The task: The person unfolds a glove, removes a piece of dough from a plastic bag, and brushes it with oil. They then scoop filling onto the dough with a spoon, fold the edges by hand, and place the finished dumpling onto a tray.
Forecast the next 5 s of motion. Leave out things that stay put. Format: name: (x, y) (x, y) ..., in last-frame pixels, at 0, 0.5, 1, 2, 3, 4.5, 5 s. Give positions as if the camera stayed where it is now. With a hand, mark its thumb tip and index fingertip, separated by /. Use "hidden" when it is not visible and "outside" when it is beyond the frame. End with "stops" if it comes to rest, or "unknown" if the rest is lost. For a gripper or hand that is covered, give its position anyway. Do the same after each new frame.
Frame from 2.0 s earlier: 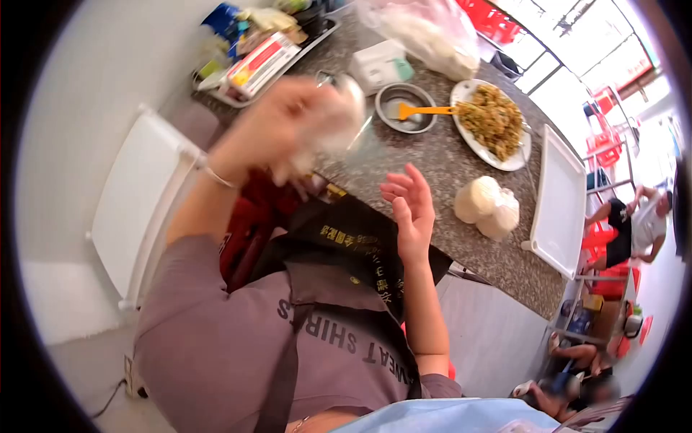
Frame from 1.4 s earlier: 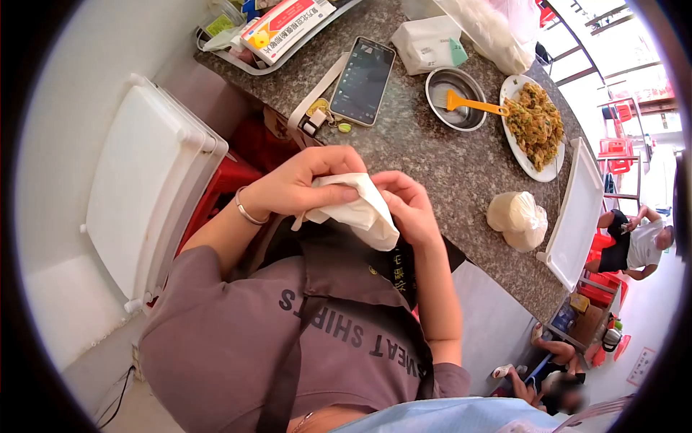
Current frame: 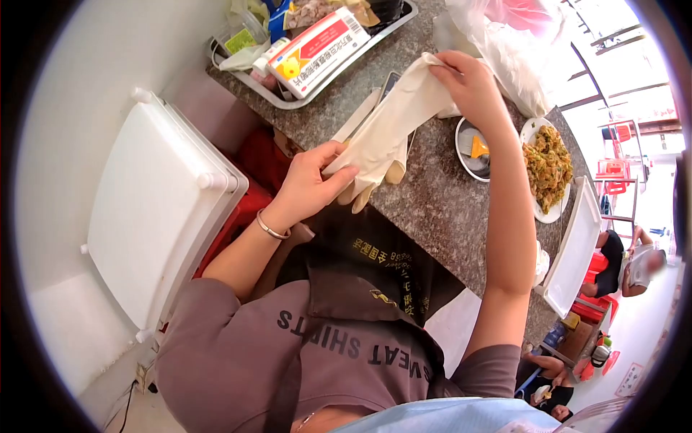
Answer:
cream latex glove: (389, 124) (377, 117) (372, 126) (372, 126) (372, 126) (432, 219) (367, 6)
cream latex glove: outside outside outside (438, 113) (474, 175) (459, 198) outside
left hand: (355, 172)/(351, 161) (349, 163)/(333, 133) (341, 8)/outside (362, 85)/(408, 73) (351, 225)/(363, 209) (515, 150)/(501, 107) outside
right hand: (435, 66)/(437, 60) (407, 54)/(399, 43) (431, 52)/(430, 28) (544, 96)/(475, 63) (533, 153)/(525, 123) (509, 136)/(515, 113) (527, 163)/(541, 123)

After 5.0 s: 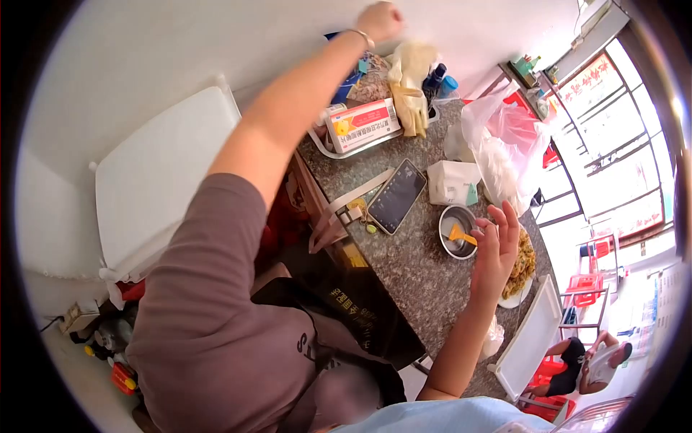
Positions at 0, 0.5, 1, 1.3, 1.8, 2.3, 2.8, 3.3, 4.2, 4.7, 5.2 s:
whitish latex glove: hidden hidden (390, 11) (510, 123) (446, 187) (435, 291) (427, 301) (421, 257) (390, 185) (380, 191) (380, 191)
left hand: (404, 27)/(398, 22) (329, 60)/(332, 57) outside (505, 16)/(519, 20) (381, 92)/(395, 69) (341, 286)/(384, 244) (389, 300)/(413, 255) (359, 274)/(359, 263) (357, 213)/(347, 201) (361, 161)/(350, 155) (362, 58)/(353, 47)
right hand: (489, 226)/(503, 203) (476, 236)/(483, 214) (473, 223)/(473, 202) (495, 205)/(472, 184) (480, 238)/(475, 223) (489, 261)/(493, 240) (459, 292)/(457, 277) (493, 225)/(488, 213) (424, 139)/(426, 137) (434, 145)/(435, 138) (450, 186)/(449, 170)

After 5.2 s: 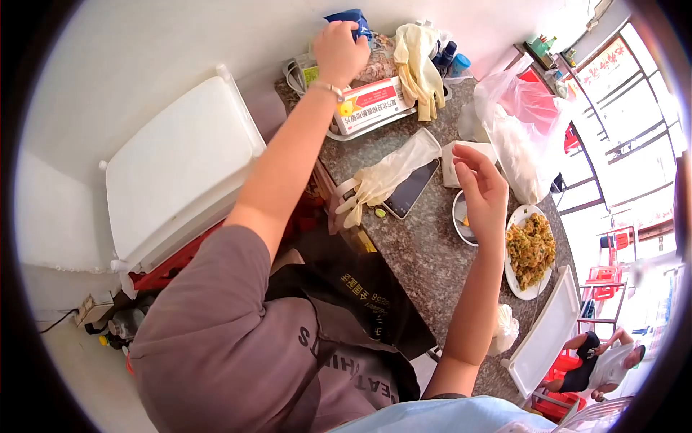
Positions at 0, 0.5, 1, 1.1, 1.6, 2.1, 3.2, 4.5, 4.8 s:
yellowish latex glove: hidden hidden (330, 36) (328, 21) (488, 119) (472, 194) (442, 239) (398, 185) (398, 185)
left hand: (361, 36)/(352, 26) (334, 51)/(329, 45) (331, 11)/(325, 13) outside outside (469, 231)/(495, 178) (389, 253)/(396, 255) (359, 111)/(353, 109) (345, 33)/(342, 31)
right hand: (458, 165)/(457, 148) (489, 201)/(487, 183) (479, 208)/(480, 188) (479, 208)/(478, 188) (536, 198)/(541, 173) (512, 193)/(512, 177) (481, 179)/(489, 178) (447, 127)/(451, 120) (451, 130)/(452, 118)

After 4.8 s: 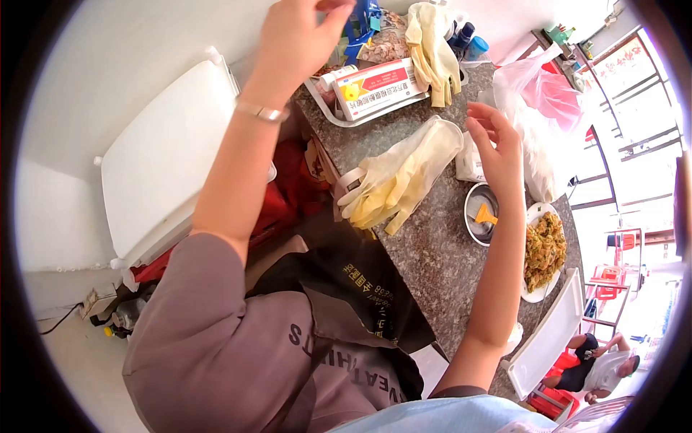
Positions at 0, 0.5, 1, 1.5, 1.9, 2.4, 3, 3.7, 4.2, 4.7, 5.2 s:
translucent cream latex glove: hidden hidden hidden (350, 0) outside (462, 189) (451, 244) (452, 205) (436, 188) (435, 188) (467, 200)
left hand: (346, 8)/(343, 6) (340, 26)/(343, 27) (333, 40)/(336, 38) outside unknown
right hand: (469, 122)/(470, 108) (494, 173)/(494, 155) (510, 192)/(509, 174) (505, 193)/(505, 173) (493, 186)/(488, 157) (502, 212)/(500, 190) (524, 208)/(527, 203) (506, 173)/(516, 176) (471, 154)/(475, 148) (463, 150)/(462, 129) (506, 182)/(511, 160)

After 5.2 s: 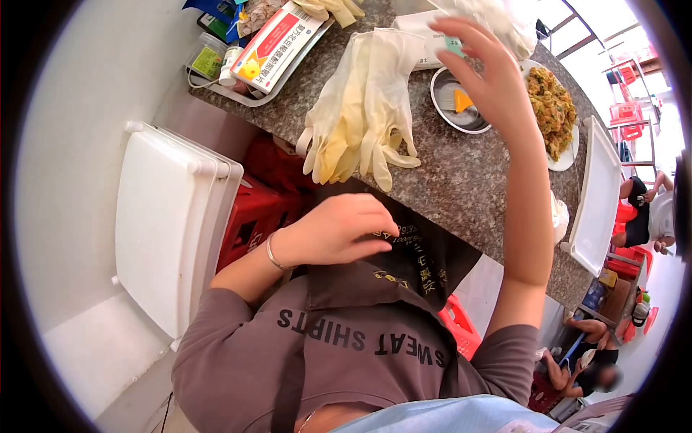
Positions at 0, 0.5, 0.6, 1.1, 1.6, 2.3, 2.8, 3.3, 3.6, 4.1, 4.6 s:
white and green tissue pack: (426, 39) (426, 39) (426, 39) (444, 41) outside (413, 21) stops
small clear plastic bag of dough wrappers: (558, 218) (558, 218) (558, 218) (558, 218) (558, 218) (558, 218) (558, 218) (558, 218) (551, 225) (537, 217) (534, 217)
left hand: (386, 249)/(391, 235) (431, 185)/(436, 180) (429, 129)/(431, 119) (438, 35)/(431, 29) outside (443, 61)/(445, 51) (400, 140)/(412, 134) (480, 195)/(494, 185) (537, 250)/(558, 195) (522, 222)/(546, 179) (523, 224)/(544, 184)
right hand: (447, 53)/(436, 26) (544, 287)/(549, 268) (544, 298)/(548, 281) (541, 303)/(546, 287) (535, 290)/(542, 273) (533, 291)/(539, 275) (532, 291)/(537, 275) (550, 285)/(556, 271) (563, 242)/(566, 227) (537, 241)/(550, 223) (556, 236)/(550, 225)

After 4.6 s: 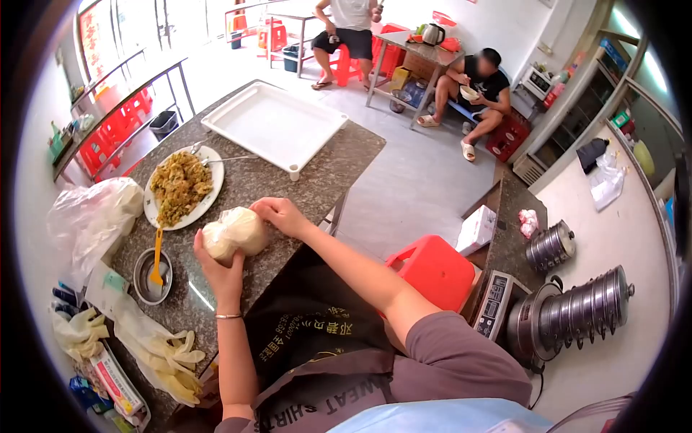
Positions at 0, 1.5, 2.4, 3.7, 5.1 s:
small clear plastic bag of dough wrappers: (235, 235) (232, 224) (236, 225) (229, 246) (222, 248)
round stack of dough wrappers: hidden hidden hidden (223, 258) (198, 198)
left hand: (237, 249)/(202, 229) (223, 234)/(216, 222) (206, 247)/(208, 249) (238, 265)/(207, 241) (202, 212)/(189, 198)
right hand: (256, 208)/(253, 209) (230, 212)/(226, 205) (245, 198)/(244, 201) (238, 244)/(232, 229) (206, 210)/(200, 192)

